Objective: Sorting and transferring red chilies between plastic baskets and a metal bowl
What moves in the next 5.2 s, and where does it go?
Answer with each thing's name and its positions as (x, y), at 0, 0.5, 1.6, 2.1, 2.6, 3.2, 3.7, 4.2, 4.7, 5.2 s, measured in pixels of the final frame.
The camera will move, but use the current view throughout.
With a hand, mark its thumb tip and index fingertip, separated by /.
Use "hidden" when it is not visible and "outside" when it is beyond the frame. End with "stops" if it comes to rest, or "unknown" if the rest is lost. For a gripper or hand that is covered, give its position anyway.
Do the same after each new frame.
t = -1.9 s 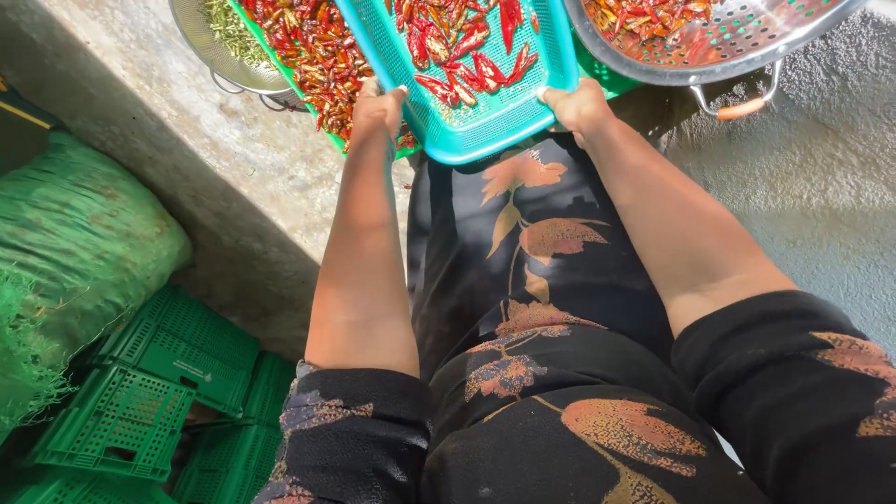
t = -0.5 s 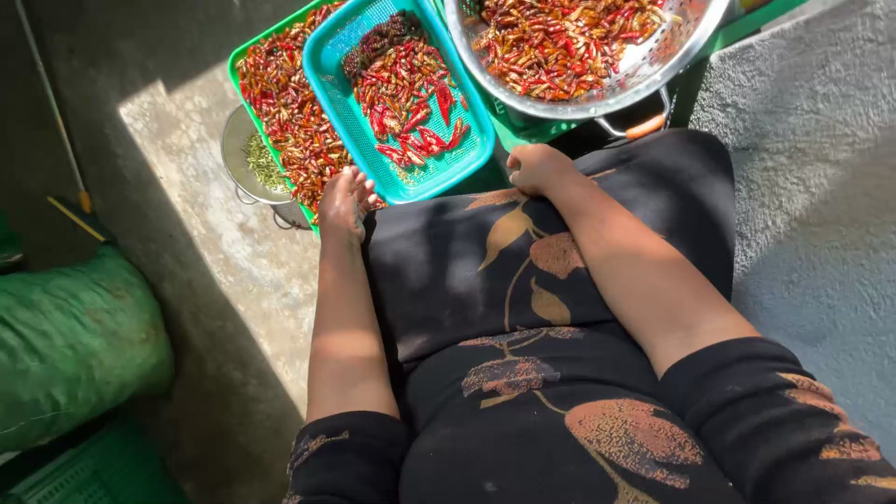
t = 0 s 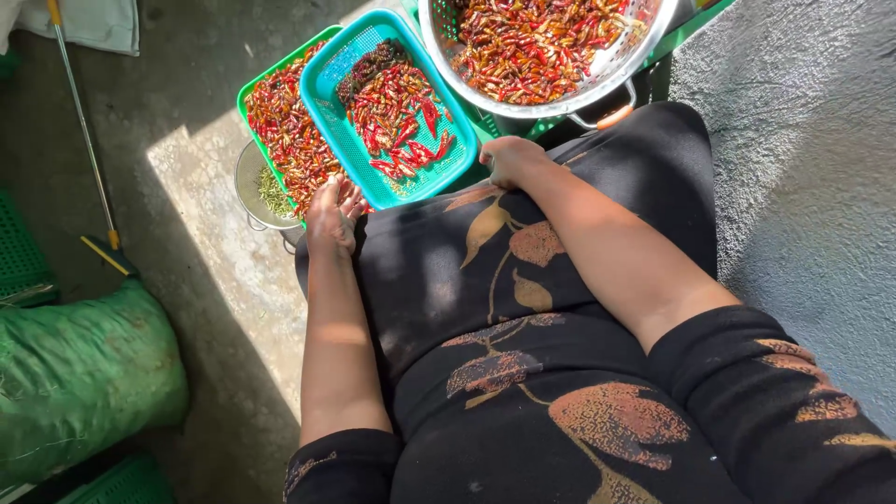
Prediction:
large metal colander with orange handles: (546, 31) (546, 31) (491, 81) (426, 126) (418, 128) (410, 114) stops
left hand: (337, 176)/(341, 176) (350, 172)/(357, 172) (343, 177)/(335, 180) (378, 187)/(322, 166) (405, 195)/(386, 169) (408, 192)/(399, 187) (418, 149)/(434, 109) (403, 159)/(398, 123) (407, 193)/(388, 167) (407, 193)/(386, 170)
right hand: (496, 179)/(486, 163) (527, 111)/(528, 130) (547, 122)/(556, 123) (510, 140)/(513, 136) (490, 130)/(528, 145) (485, 103)/(475, 108) (481, 50)/(466, 51) (499, 57)/(484, 54) (470, 104)/(457, 105) (469, 116)/(453, 119)

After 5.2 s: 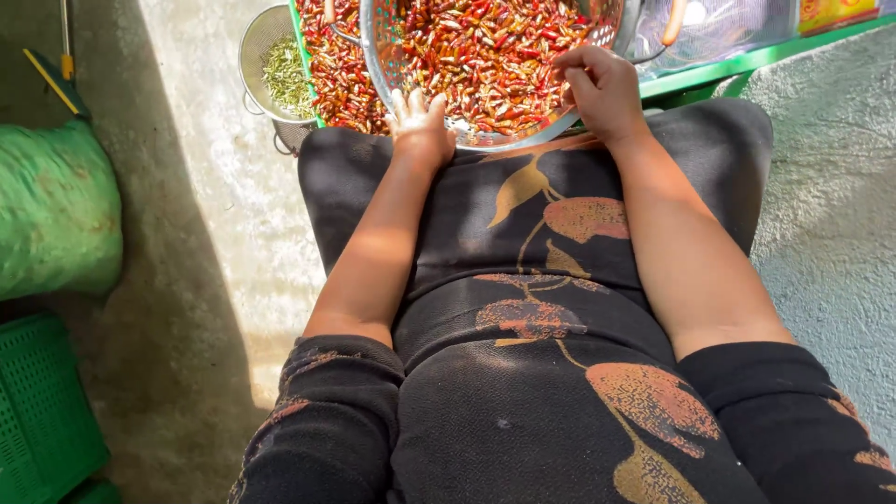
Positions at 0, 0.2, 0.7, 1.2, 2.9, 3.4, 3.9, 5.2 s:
large metal colander with orange handles: (496, 48) (496, 48) (498, 42) (497, 46) (503, 63) (500, 64) (498, 68) (501, 73)
left hand: (458, 134)/(443, 102) (458, 124)/(448, 80) (427, 102)/(426, 103) (428, 100)/(427, 103) (453, 118)/(447, 119) stops
right hand: (575, 72)/(556, 70) (582, 68)/(562, 64) (567, 57)/(569, 38) (552, 46)/(555, 44) unknown

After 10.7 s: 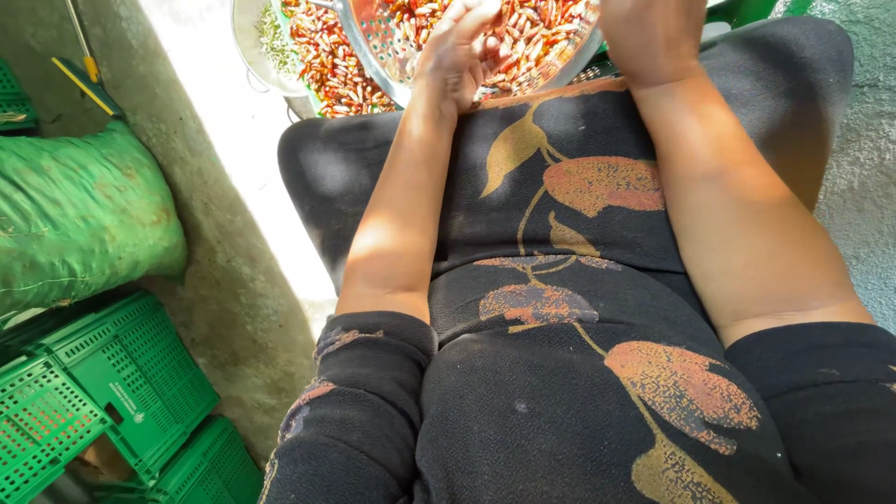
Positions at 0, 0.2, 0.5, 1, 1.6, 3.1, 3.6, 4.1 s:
large metal colander with orange handles: (479, 22) (479, 22) (479, 22) (479, 22) (479, 22) (479, 22) (494, 18) (520, 36)
left hand: (498, 4)/(496, 8) (488, 3)/(477, 2) (489, 16)/(472, 25) (500, 31)/(489, 43) (482, 35)/(482, 19) (358, 14)/(318, 24) (411, 38)/(382, 35) (455, 72)/(455, 80)

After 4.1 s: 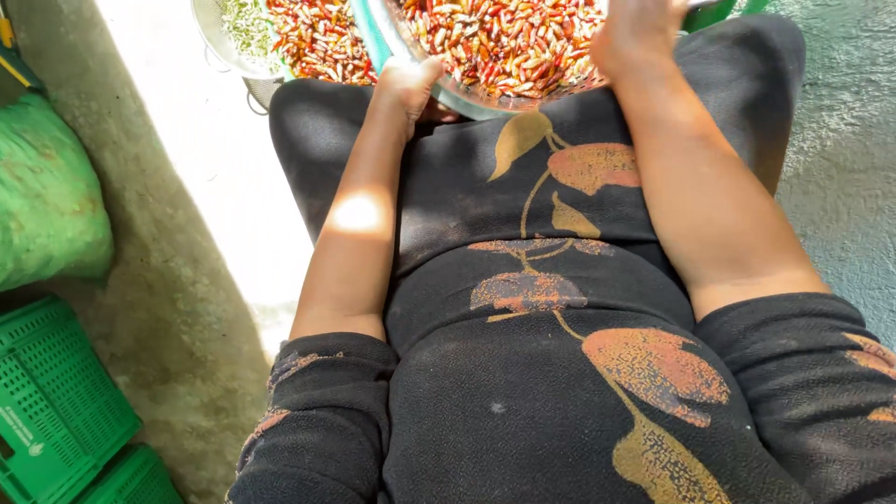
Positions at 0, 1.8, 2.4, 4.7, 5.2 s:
left hand: (446, 61)/(445, 70) (439, 48)/(440, 62) (451, 48)/(448, 60) (445, 60)/(449, 70) (450, 52)/(416, 44)
right hand: (614, 26)/outside (533, 47)/(554, 48) (554, 22)/(564, 20) unknown

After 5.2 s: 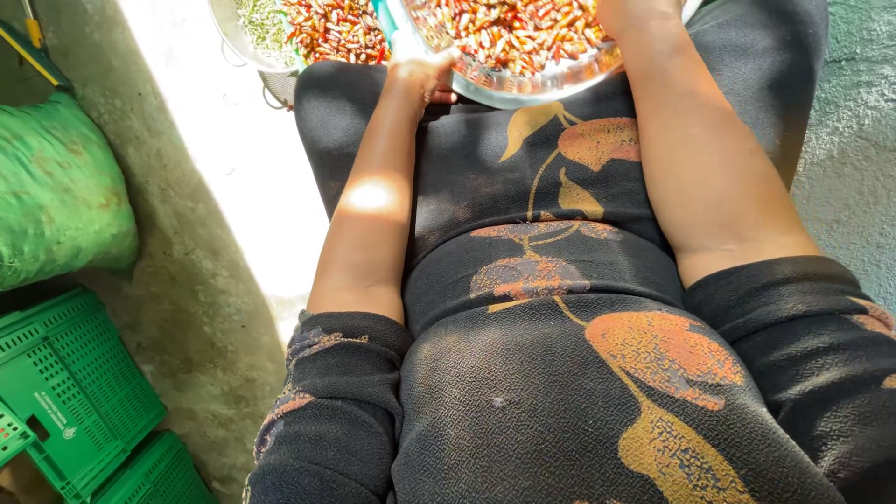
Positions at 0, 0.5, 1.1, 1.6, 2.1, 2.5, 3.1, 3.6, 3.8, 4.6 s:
large metal colander with orange handles: (532, 22) (547, 15) (552, 21) (547, 24) (548, 20) (558, 16) (564, 17) (558, 19) (557, 20) (553, 29)
left hand: (463, 47)/(429, 40) (457, 27)/(385, 8) (436, 4)/outside unknown

